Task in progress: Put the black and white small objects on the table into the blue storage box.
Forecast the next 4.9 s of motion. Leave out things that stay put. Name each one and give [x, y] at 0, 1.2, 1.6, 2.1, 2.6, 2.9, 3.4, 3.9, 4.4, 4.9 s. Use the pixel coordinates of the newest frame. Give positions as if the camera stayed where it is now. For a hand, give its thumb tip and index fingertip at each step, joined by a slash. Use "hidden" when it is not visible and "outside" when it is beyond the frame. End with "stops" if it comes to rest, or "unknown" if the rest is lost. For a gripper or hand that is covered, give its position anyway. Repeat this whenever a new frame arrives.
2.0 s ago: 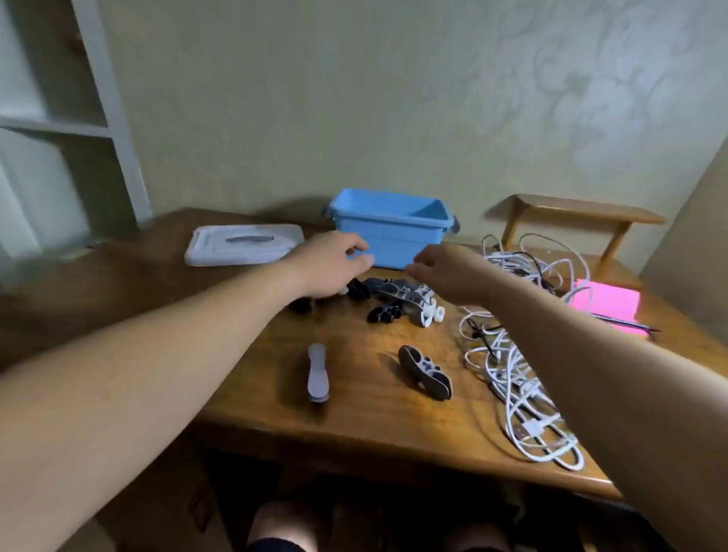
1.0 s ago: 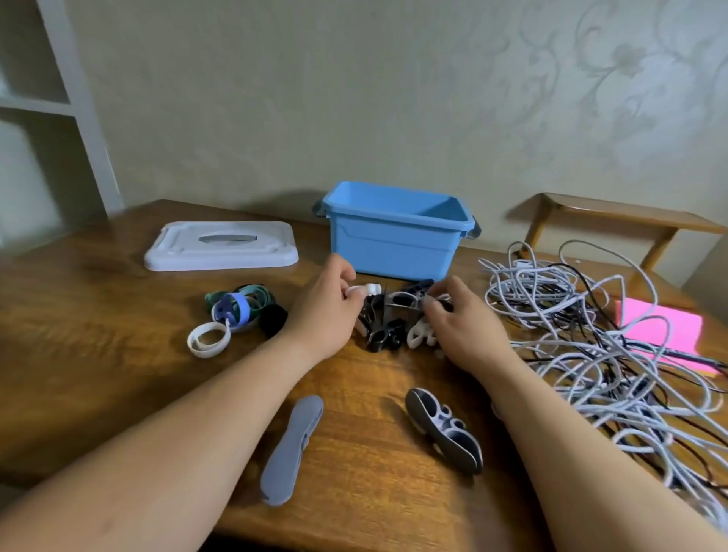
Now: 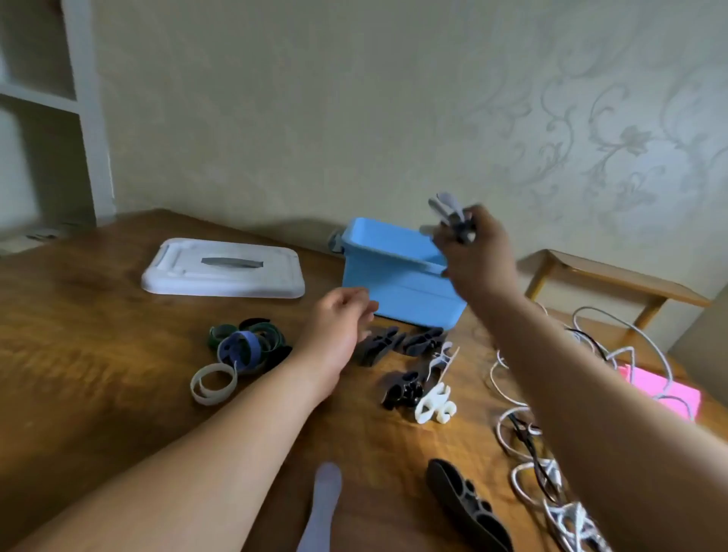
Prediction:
long gray cable clip: [321, 510] [428, 445] hidden hidden hidden hidden hidden hidden hidden hidden
large black and gray cable clip: [469, 508] [431, 441] [491, 343] [482, 233] hidden hidden hidden hidden hidden hidden
small white cable clip: [435, 405] [435, 405] [435, 405] [448, 419] [440, 416] [433, 210] hidden hidden hidden hidden
small black cable clip: [403, 392] hidden hidden hidden hidden [413, 203] hidden hidden hidden hidden
black cable clip: [379, 346] [379, 346] [379, 346] [379, 346] [379, 346] [379, 346] [379, 346] [387, 317] [416, 300] [398, 236]
black cable clip: [421, 341] [421, 341] [421, 341] [421, 341] [421, 341] [421, 341] [430, 342] [427, 324] [426, 285] [414, 241]
white and gray cable clip: [440, 363] [440, 363] [440, 363] [440, 363] [440, 363] [440, 363] [438, 372] [438, 330] [438, 290] [438, 254]
left hand: [359, 291]/[368, 290] [425, 374]/[416, 388] [460, 417]/[419, 366] [443, 429]/[440, 396] [444, 433]/[433, 410] [435, 217]/[414, 209] [428, 257]/[426, 261] [387, 323]/[380, 318] [379, 274]/[394, 299] [370, 288]/[378, 298]
right hand: [440, 234]/[451, 235] [421, 391]/[399, 393] [472, 359]/[479, 345] [466, 248]/[478, 231] [488, 245]/[477, 238] [446, 307]/[443, 312] [415, 330]/[422, 337] [427, 331]/[423, 318] [419, 302]/[420, 258] [409, 247]/[402, 211]

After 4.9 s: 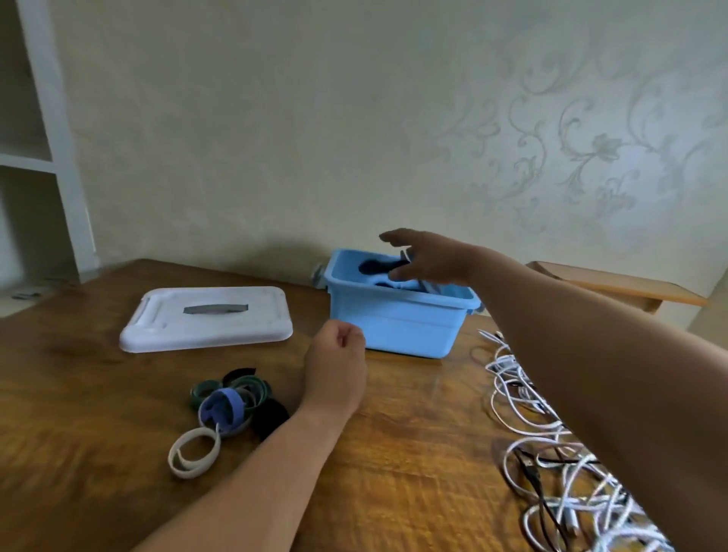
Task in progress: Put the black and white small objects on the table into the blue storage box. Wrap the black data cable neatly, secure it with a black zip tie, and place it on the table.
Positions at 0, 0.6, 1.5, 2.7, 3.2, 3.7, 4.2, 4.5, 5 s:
black data cable: hidden hidden [509, 422] [402, 343] [368, 338] [385, 342] [427, 377] [428, 392] [407, 368]
left hand: [356, 325]/[365, 335] [401, 366]/[399, 372] [556, 501]/[484, 404] [417, 355]/[421, 364] [368, 346]/[381, 331] [384, 339]/[396, 345] [422, 378]/[420, 408] [449, 396]/[446, 405] [432, 339]/[425, 363]
right hand: [393, 276]/[383, 240] [467, 315]/[454, 308] [542, 467]/[536, 436] [412, 377]/[426, 382] [417, 382]/[416, 383] [415, 404]/[421, 401] [448, 373]/[454, 373] [443, 372]/[444, 374] [460, 353]/[458, 363]

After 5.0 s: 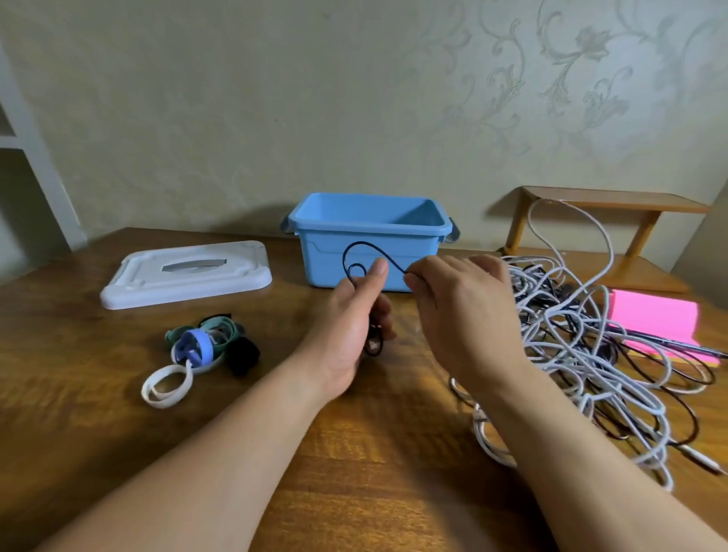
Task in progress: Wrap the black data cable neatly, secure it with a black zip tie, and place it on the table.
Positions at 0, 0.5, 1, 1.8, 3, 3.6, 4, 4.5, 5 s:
black data cable: [366, 294] [343, 285] [314, 277] [347, 285] [348, 288] [404, 303] [406, 313] [335, 287] [353, 295]
left hand: [387, 262]/[388, 290] [331, 255]/[341, 272] [324, 247]/[331, 271] [367, 254]/[361, 294] [353, 242]/[366, 273] [395, 280]/[393, 313] [428, 333]/[428, 338] [363, 249]/[350, 279] [350, 260]/[372, 281]
right hand: [420, 275]/[419, 286] [372, 310]/[378, 296] [431, 294]/[429, 290] [437, 272]/[436, 276] [403, 308]/[422, 298] [400, 316]/[397, 283] [400, 289]/[401, 283] [433, 268]/[431, 263] [371, 314]/[386, 301]

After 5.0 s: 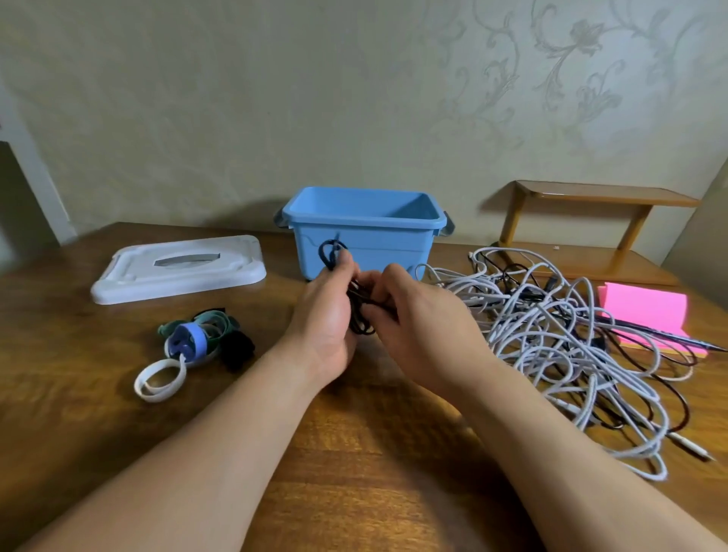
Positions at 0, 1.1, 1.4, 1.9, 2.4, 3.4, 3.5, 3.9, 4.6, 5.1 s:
black data cable: [348, 288] [361, 296] [336, 279] [343, 277] [328, 250] [403, 285] [406, 284] [332, 267] [268, 238] [304, 271]
black strap tie: [235, 349] [235, 349] [235, 349] [235, 349] [235, 349] [235, 349] [235, 349] [235, 349] [318, 307] [357, 294]
green strap tie: [213, 326] [213, 326] [213, 326] [213, 326] [213, 326] [213, 326] [213, 326] [213, 326] [289, 315] [316, 312]
blue and white strap ties: [188, 343] [188, 343] [188, 343] [188, 343] [188, 343] [188, 343] [188, 343] [188, 343] [251, 362] [236, 366]
left hand: [345, 253]/[367, 274] [376, 279]/[382, 293] [361, 253]/[359, 277] [337, 243]/[361, 268] [338, 243]/[347, 267] [408, 310]/[418, 305] [408, 310]/[410, 299] [329, 273]/[337, 307] [280, 242]/[290, 268] [318, 270]/[316, 291]
right hand: [366, 307]/[381, 294] [408, 285]/[411, 282] [417, 273]/[413, 269] [376, 294]/[390, 286] [401, 305]/[412, 308] [374, 272]/[388, 284] [390, 267]/[396, 280] [374, 241]/[373, 261] [324, 305]/[330, 317] [362, 292]/[368, 298]

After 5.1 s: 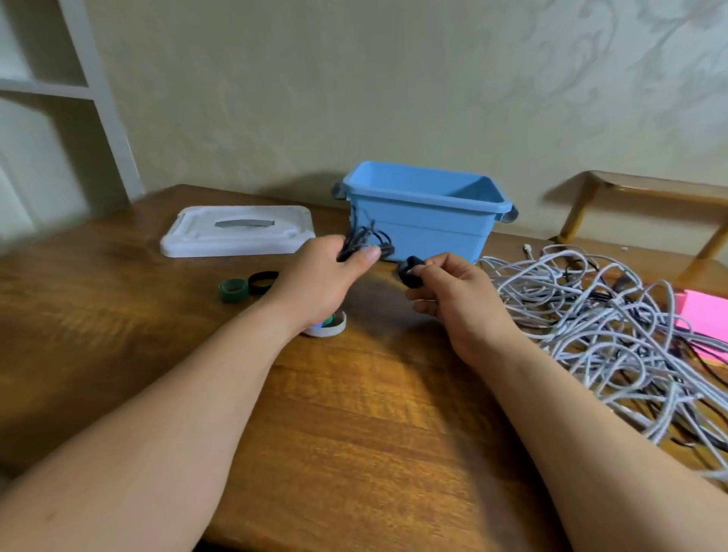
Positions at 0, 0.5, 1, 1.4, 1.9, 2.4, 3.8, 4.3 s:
black data cable: [362, 242] [393, 237] [398, 232] [400, 235] [388, 225] [406, 247] [423, 242] [409, 230]
black strap tie: [411, 272] [414, 256] [419, 254] [430, 267] [431, 264] [420, 301] [408, 265] [398, 248]
green strap tie: [375, 283] [419, 281] stops
left hand: [377, 243]/[370, 264] [408, 254]/[403, 263] [411, 253]/[411, 254] [412, 262]/[409, 260] [400, 242]/[404, 252] [404, 261]/[413, 259] [404, 243]/[418, 267] [382, 234]/[396, 228]
right hand: [416, 269]/[423, 276] [423, 250]/[422, 257] [428, 254]/[432, 255] [432, 247]/[433, 256] [430, 259]/[431, 280] [424, 275]/[414, 279] [416, 249]/[409, 277] [411, 247]/[408, 266]

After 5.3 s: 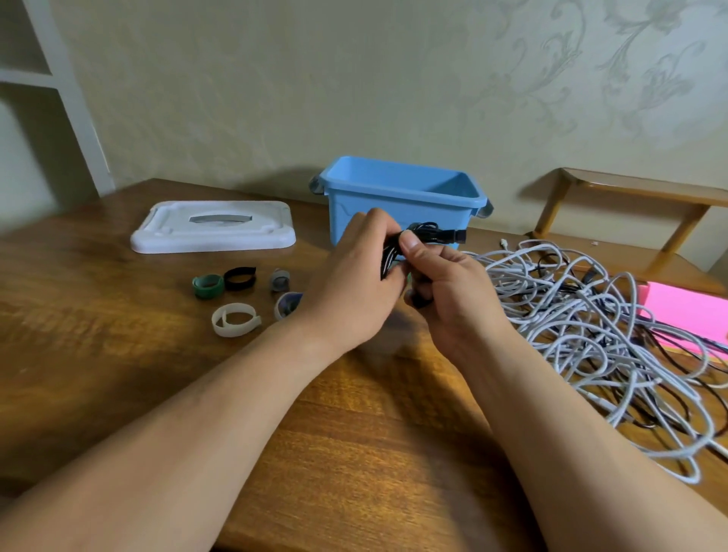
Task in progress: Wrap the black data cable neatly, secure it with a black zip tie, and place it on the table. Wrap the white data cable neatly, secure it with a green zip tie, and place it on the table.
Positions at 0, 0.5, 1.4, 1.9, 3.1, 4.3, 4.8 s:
black data cable: [409, 242] [408, 218] [418, 226] [398, 236] [446, 232] [371, 261] [386, 275]
black strap tie: [398, 242] [398, 229] [405, 235] [392, 237] [450, 232] [377, 262] [391, 273]
left hand: [402, 262]/[398, 240] [390, 233]/[390, 253] [394, 238]/[392, 234] [374, 236]/[389, 245] [402, 291]/[407, 295] [360, 276]/[352, 298] [487, 327]/[489, 305]
right hand: [405, 242]/[421, 268] [408, 242]/[398, 253] [410, 238]/[401, 262] [404, 241]/[402, 258] [444, 231]/[442, 237] [391, 267]/[394, 231] [634, 254]/[609, 246]

